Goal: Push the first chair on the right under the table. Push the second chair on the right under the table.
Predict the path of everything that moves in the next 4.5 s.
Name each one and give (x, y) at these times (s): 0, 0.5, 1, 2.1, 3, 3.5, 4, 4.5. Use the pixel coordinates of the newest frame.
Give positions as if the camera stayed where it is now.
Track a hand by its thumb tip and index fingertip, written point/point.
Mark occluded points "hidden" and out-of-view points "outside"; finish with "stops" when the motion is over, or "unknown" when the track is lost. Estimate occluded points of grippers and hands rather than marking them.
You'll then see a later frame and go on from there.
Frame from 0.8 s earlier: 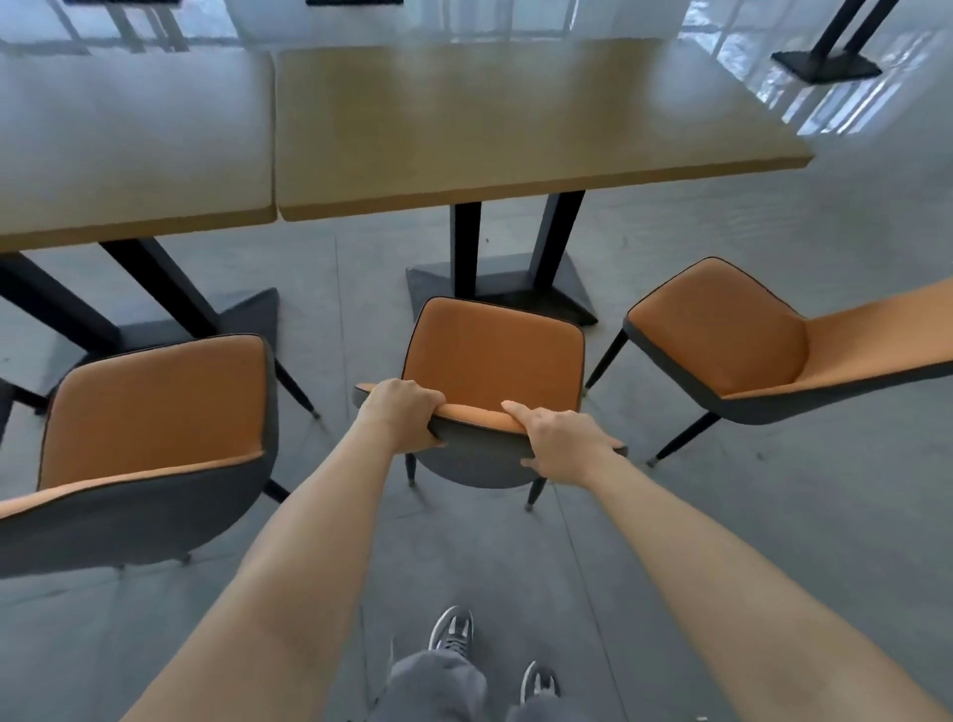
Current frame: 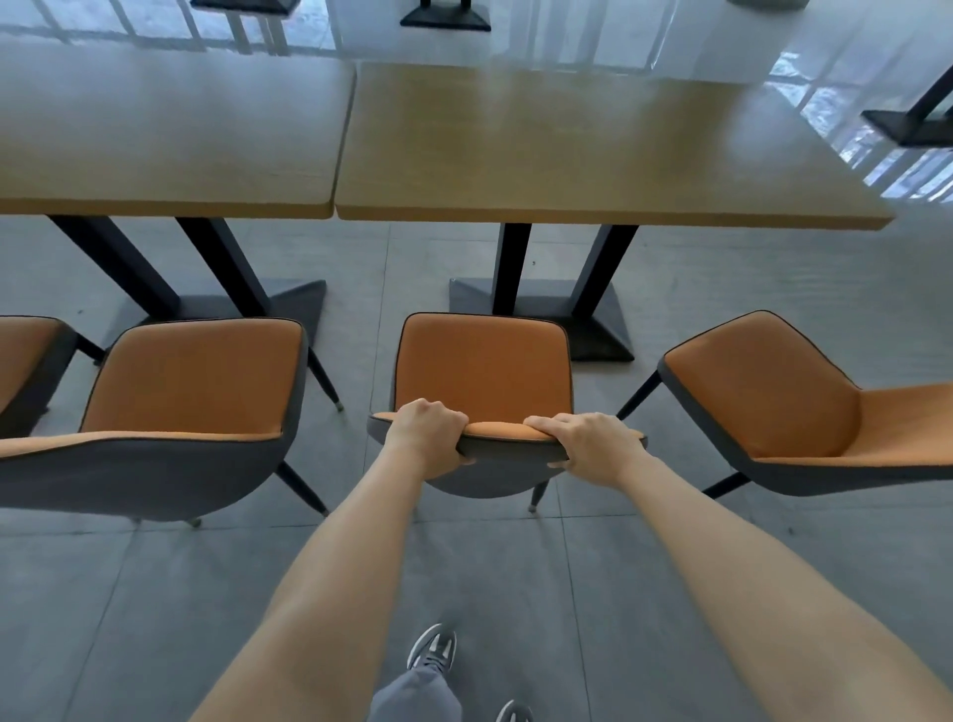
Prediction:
orange and gray chair: (797, 412) (797, 412) (797, 412) (797, 412) (797, 412) (781, 394) (759, 386) (749, 386)
left hand: (478, 441)/(457, 426) (501, 458)/(472, 430) (554, 387)/(527, 321) outside outside outside outside outside
right hand: (541, 450)/(519, 406) (561, 463)/(541, 410) (618, 411)/(636, 351) outside outside outside outside outside

